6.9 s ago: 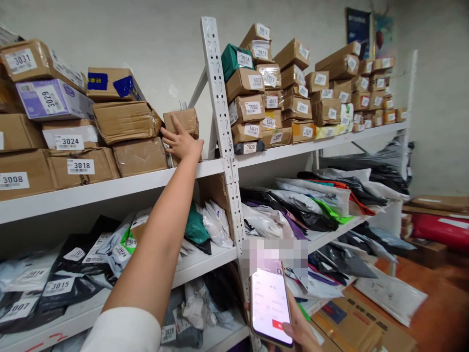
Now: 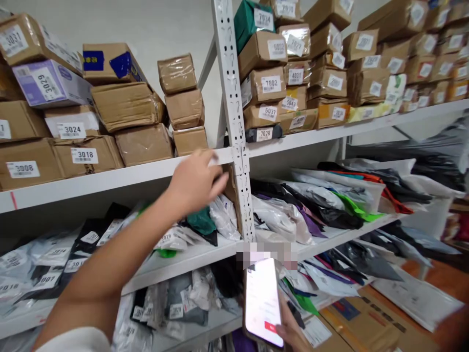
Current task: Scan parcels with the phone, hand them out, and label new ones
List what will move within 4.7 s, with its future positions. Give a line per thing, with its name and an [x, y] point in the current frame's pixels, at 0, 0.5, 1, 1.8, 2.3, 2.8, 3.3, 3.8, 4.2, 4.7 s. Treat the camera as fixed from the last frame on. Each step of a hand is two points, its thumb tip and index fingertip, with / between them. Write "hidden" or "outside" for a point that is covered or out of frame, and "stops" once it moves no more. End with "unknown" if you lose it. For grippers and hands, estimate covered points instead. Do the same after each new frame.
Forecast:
smartphone: [262, 298] [196, 311] [153, 323] [123, 337] [124, 337] [144, 333] [197, 289] [235, 275] [227, 276] [211, 267]
pale gray mailer bag: hidden [177, 206] [177, 206] [177, 206] [177, 206] [177, 206] [177, 206] [179, 204] [184, 195] [187, 188]
small black mailer bag: hidden [188, 210] [188, 210] [188, 210] [188, 210] [188, 210] [188, 210] [188, 210] [193, 207] [198, 210]
left hand: [226, 182]/[222, 180] [180, 307]/[200, 300] [131, 330]/[155, 314] outside/[132, 321] outside/[131, 321] [125, 351]/[152, 316] [181, 288]/[199, 282] [175, 222]/[178, 218] [187, 205]/[190, 205] [193, 200]/[192, 203]
right hand: [272, 316]/[263, 277] [196, 311]/[200, 293] [152, 319]/[160, 307] outside/[131, 315] [119, 351]/[131, 316] [143, 336]/[153, 317] [209, 280]/[205, 275] [249, 258]/[235, 263] [242, 262]/[227, 264] [222, 261]/[213, 256]

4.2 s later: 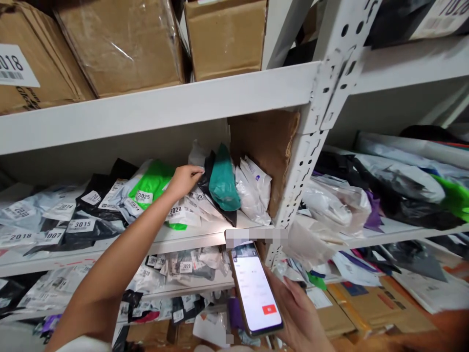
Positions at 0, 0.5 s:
smartphone: [253, 285] [229, 270]
pale gray mailer bag: [196, 158] [201, 148]
left hand: [200, 174]/[204, 173] [209, 168]/[206, 172]
right hand: [280, 273]/[252, 264] [249, 268]/[233, 251]

